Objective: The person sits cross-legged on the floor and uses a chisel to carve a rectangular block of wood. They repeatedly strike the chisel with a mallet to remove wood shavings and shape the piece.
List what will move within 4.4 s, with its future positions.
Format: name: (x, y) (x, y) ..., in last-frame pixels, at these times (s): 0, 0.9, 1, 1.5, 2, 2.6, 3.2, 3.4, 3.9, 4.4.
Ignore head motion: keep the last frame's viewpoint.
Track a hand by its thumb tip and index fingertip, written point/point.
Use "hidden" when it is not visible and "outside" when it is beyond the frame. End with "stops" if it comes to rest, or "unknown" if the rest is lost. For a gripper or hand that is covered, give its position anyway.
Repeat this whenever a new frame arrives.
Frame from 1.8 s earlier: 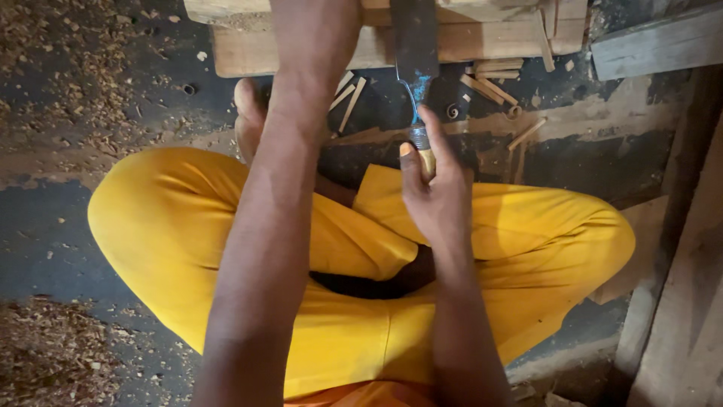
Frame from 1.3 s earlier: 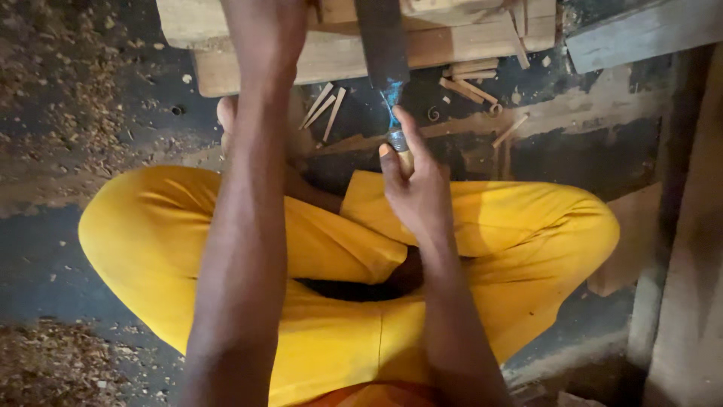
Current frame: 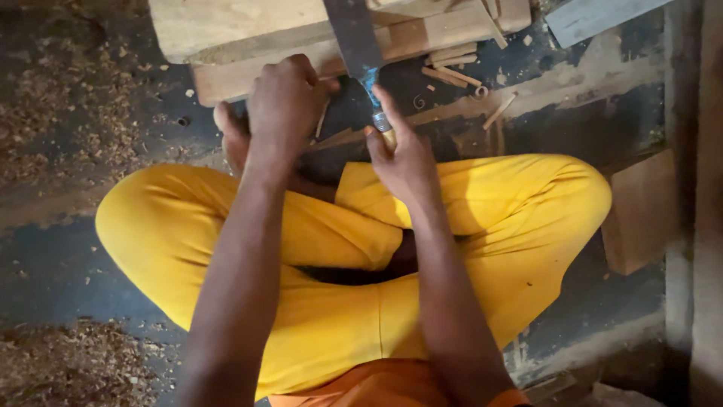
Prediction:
wide chisel with blue neck and wooden handle: (369, 81) (398, 101) (445, 104) (660, 147) (622, 157) (579, 123) (388, 123) (395, 114) stops
thin wooden stick: (493, 25) (493, 25) (493, 25) (493, 25) (489, 16) outside outside outside outside outside
left hand: (334, 82)/(312, 81) (379, 155)/(369, 143) (383, 157)/(371, 144) (450, 118)/(445, 116) (485, 64)/(492, 58) outside outside outside outside (281, 10)/outside
right hand: (370, 134)/(380, 85) (408, 157)/(415, 115) (455, 169)/(463, 129) (619, 192)/(627, 174) (602, 190)/(606, 168) (549, 170)/(576, 151) (401, 172)/(412, 139) (403, 167)/(415, 137) (407, 161)/(421, 131) (407, 161)/(421, 130)

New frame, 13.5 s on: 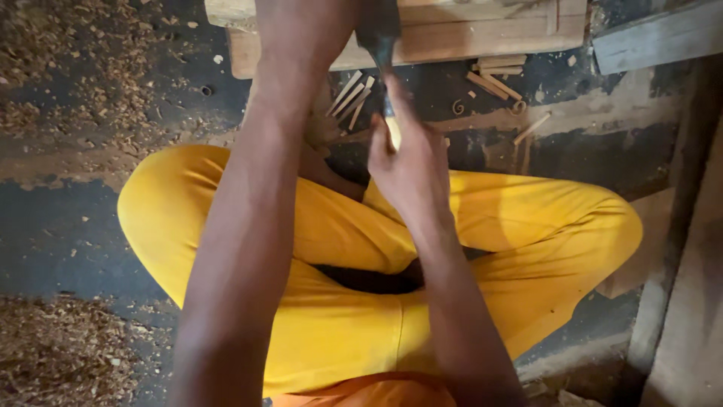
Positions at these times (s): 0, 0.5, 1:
wide chisel with blue neck and wooden handle: (383, 54) (353, 6) (425, 53)
right hand: (380, 120)/(394, 64) (352, 74)/(360, 16) (403, 118)/(425, 75)

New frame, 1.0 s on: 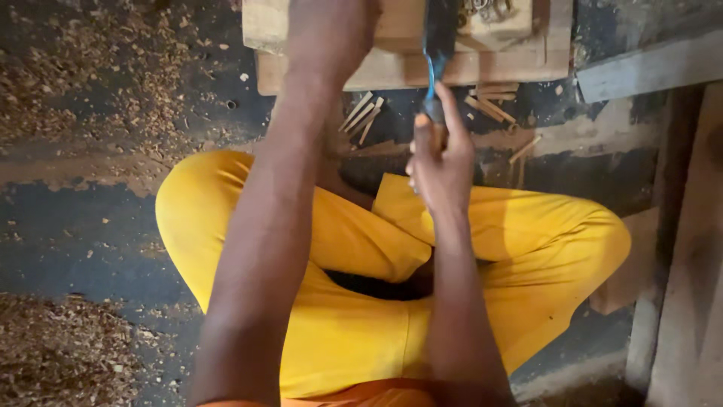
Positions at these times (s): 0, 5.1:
wide chisel with blue neck and wooden handle: (435, 66) (420, 95)
right hand: (415, 122)/(434, 85) (421, 143)/(429, 113)

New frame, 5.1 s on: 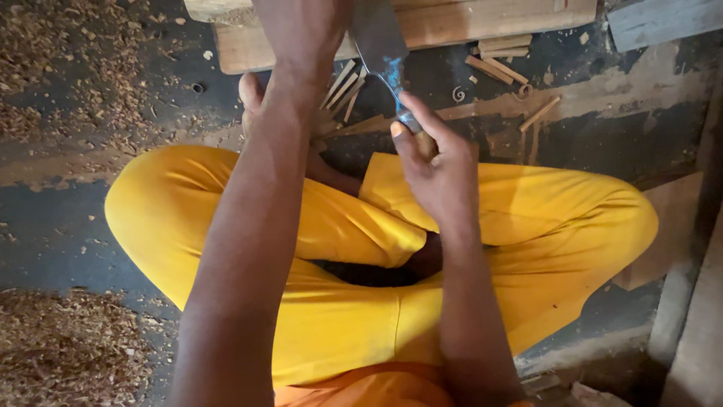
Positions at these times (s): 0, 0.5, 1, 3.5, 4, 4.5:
wide chisel with blue neck and wooden handle: (392, 72) (357, 16) hidden (378, 75) (371, 58) hidden
right hand: (396, 130)/(405, 93) (375, 146)/(382, 130) (347, 82)/(361, 63) (376, 143)/(387, 100) (366, 131)/(376, 84) (343, 63)/(346, 8)

